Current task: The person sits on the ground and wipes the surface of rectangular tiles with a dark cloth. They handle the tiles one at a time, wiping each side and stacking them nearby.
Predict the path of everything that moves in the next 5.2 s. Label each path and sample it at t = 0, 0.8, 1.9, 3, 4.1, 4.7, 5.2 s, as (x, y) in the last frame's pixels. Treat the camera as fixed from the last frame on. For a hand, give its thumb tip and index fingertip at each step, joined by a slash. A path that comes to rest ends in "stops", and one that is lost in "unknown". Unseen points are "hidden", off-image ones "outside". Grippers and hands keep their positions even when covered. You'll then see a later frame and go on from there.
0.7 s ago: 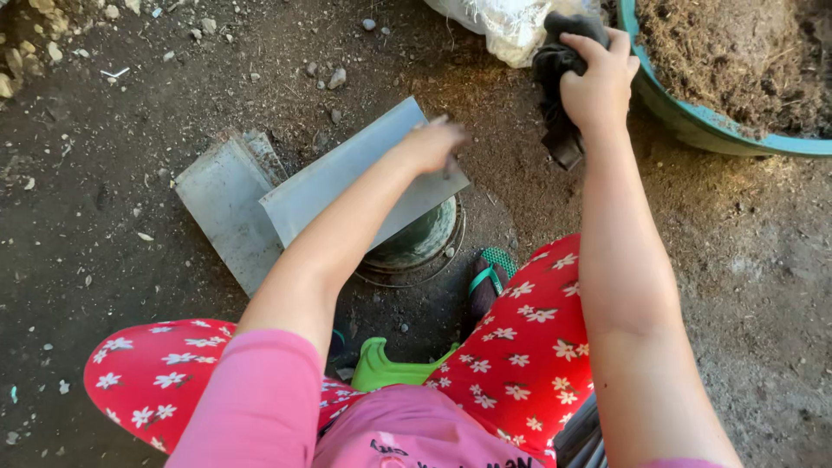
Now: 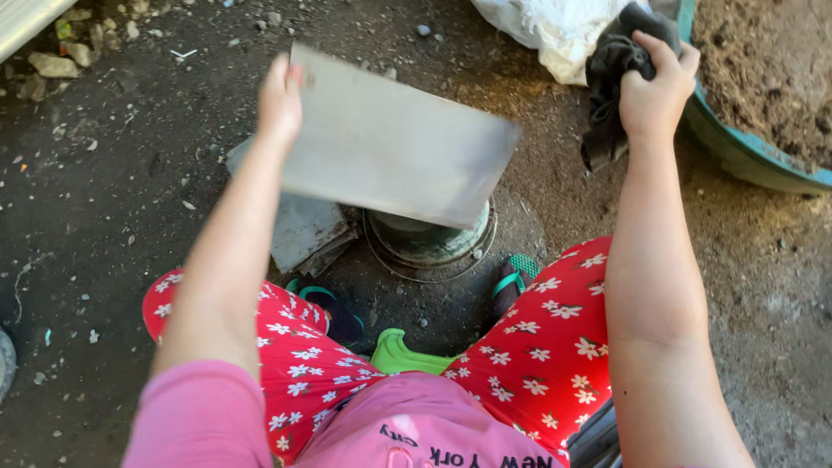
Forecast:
gray rectangular tile: (393, 138) (425, 212) (402, 182) (382, 165) (400, 93) (387, 122) (388, 100)
dark cloth: (616, 81) (414, 159) (577, 141) (468, 123) (523, 50) (475, 18) (449, 122)
left hand: (301, 62)/(299, 50) (326, 223)/(334, 221) (303, 182)/(313, 182) (291, 198)/(300, 196) (314, 190)/(327, 185) (391, 47)/(370, 0) (377, 20)/(369, 26)
right hand: (637, 69)/(637, 24) (400, 187)/(386, 167) (576, 132)/(573, 102) (469, 111)/(482, 76) (532, 28)/outside (467, 17)/outside (468, 96)/(468, 63)

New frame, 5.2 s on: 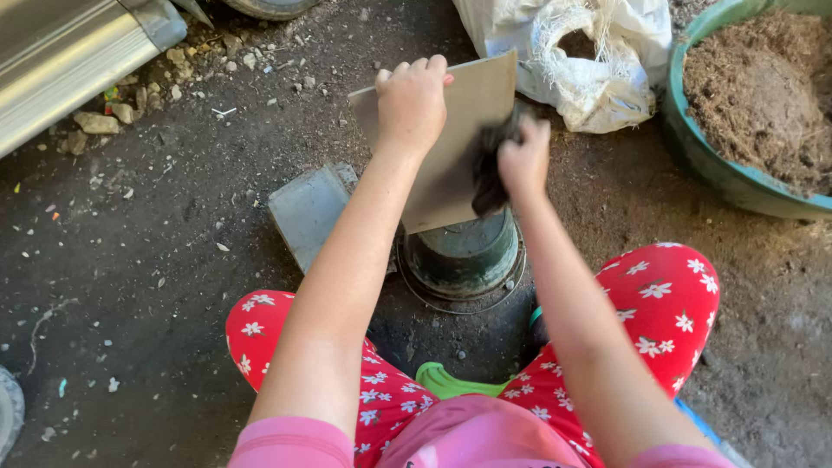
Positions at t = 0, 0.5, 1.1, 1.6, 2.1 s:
gray rectangular tile: (450, 140) (450, 146) (417, 240) (431, 238) (453, 230)
dark cloth: (494, 161) (545, 165) (560, 200) (532, 188) (399, 244)
left hand: (446, 75)/(437, 80) (407, 126)/(392, 125) (350, 258)/(359, 245) (351, 261)/(365, 268) (379, 263)/(381, 259)
right hand: (512, 138)/(511, 112) (549, 172)/(551, 153) (572, 182)/(573, 160) (544, 173)/(544, 148) (389, 266)/(371, 252)

